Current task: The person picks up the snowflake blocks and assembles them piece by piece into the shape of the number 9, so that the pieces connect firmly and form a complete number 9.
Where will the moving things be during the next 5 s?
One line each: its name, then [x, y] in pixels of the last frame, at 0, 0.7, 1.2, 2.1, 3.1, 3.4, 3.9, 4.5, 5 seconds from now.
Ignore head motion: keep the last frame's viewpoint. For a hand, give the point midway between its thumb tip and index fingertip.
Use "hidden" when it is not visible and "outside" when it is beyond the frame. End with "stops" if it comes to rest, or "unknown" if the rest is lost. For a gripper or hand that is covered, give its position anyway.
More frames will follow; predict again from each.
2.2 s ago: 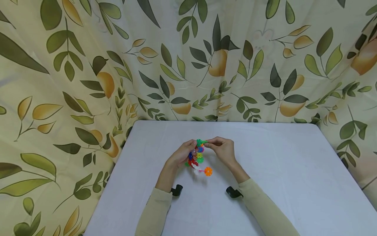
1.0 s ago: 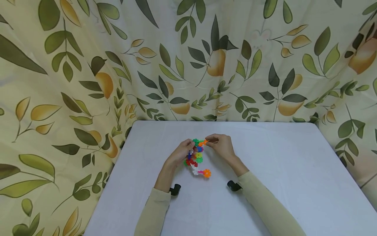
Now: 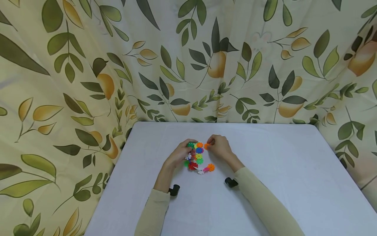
dark green snowflake block: [191, 145] [191, 146] [191, 146] [187, 144] [187, 149] stops
orange snowflake block: [207, 146] [202, 142] [201, 143] [198, 143] [193, 142] [193, 142] [195, 143] [196, 144] [191, 142]
yellow snowflake block: [199, 157] [199, 157] [199, 157] [199, 157] [201, 154] [199, 145] [200, 141] [200, 141] [195, 141]
right hand: [214, 145] [210, 140] [209, 142] [210, 141] [208, 152] [209, 145] stops

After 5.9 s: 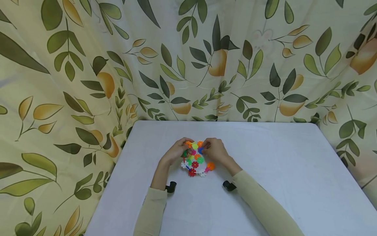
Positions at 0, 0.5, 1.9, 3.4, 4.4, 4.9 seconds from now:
blue snowflake block: [200, 149] [201, 142] [199, 143] [197, 143] stops
right hand: [208, 149] [210, 141] stops

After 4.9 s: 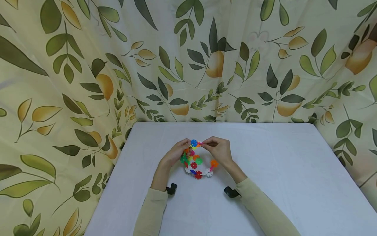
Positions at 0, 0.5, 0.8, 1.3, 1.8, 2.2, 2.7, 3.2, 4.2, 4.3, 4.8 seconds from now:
dark green snowflake block: [184, 159] [185, 161] [186, 162] [183, 161] [182, 161] [182, 162] [183, 163] [185, 165] stops
blue snowflake block: [194, 143] [195, 144] [195, 145] [191, 143] [190, 144] [189, 145] [189, 144] [189, 144] [189, 146] [187, 146] [185, 146]
light green snowflake block: [199, 161] [199, 161] [199, 161] [199, 161] [198, 159] [200, 148] [202, 143] [202, 143] [199, 144] stops
right hand: [208, 144] [208, 145] [207, 146] [205, 157] [205, 159] [208, 148] [210, 142] [210, 142] [208, 143] [208, 141] [204, 151]

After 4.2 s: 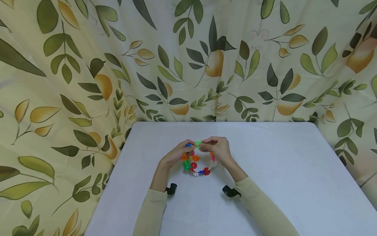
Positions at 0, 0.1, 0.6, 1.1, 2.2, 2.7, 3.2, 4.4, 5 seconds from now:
dark green snowflake block: [187, 167] [186, 167] [185, 168] [185, 169] [185, 171] [186, 171] [188, 173] [185, 173] [185, 174]
orange snowflake block: [184, 157] [184, 157] [182, 158] [182, 158] [181, 160] [182, 160] [184, 163] [180, 164] [180, 165]
blue snowflake block: [188, 146] [187, 146] [185, 146] [185, 146] [186, 152] [186, 151] [188, 153] [183, 154] [183, 155]
light green snowflake block: [199, 144] [198, 144] [196, 145] [195, 145] [194, 145] [194, 145] [195, 145] [190, 146] hidden
orange snowflake block: [196, 158] [196, 158] [196, 158] [195, 157] [199, 146] [199, 146] [200, 146] hidden hidden
right hand: [208, 143] [208, 141] [204, 151] [201, 157] [208, 147] [207, 147] [207, 147] [204, 144] [205, 145]

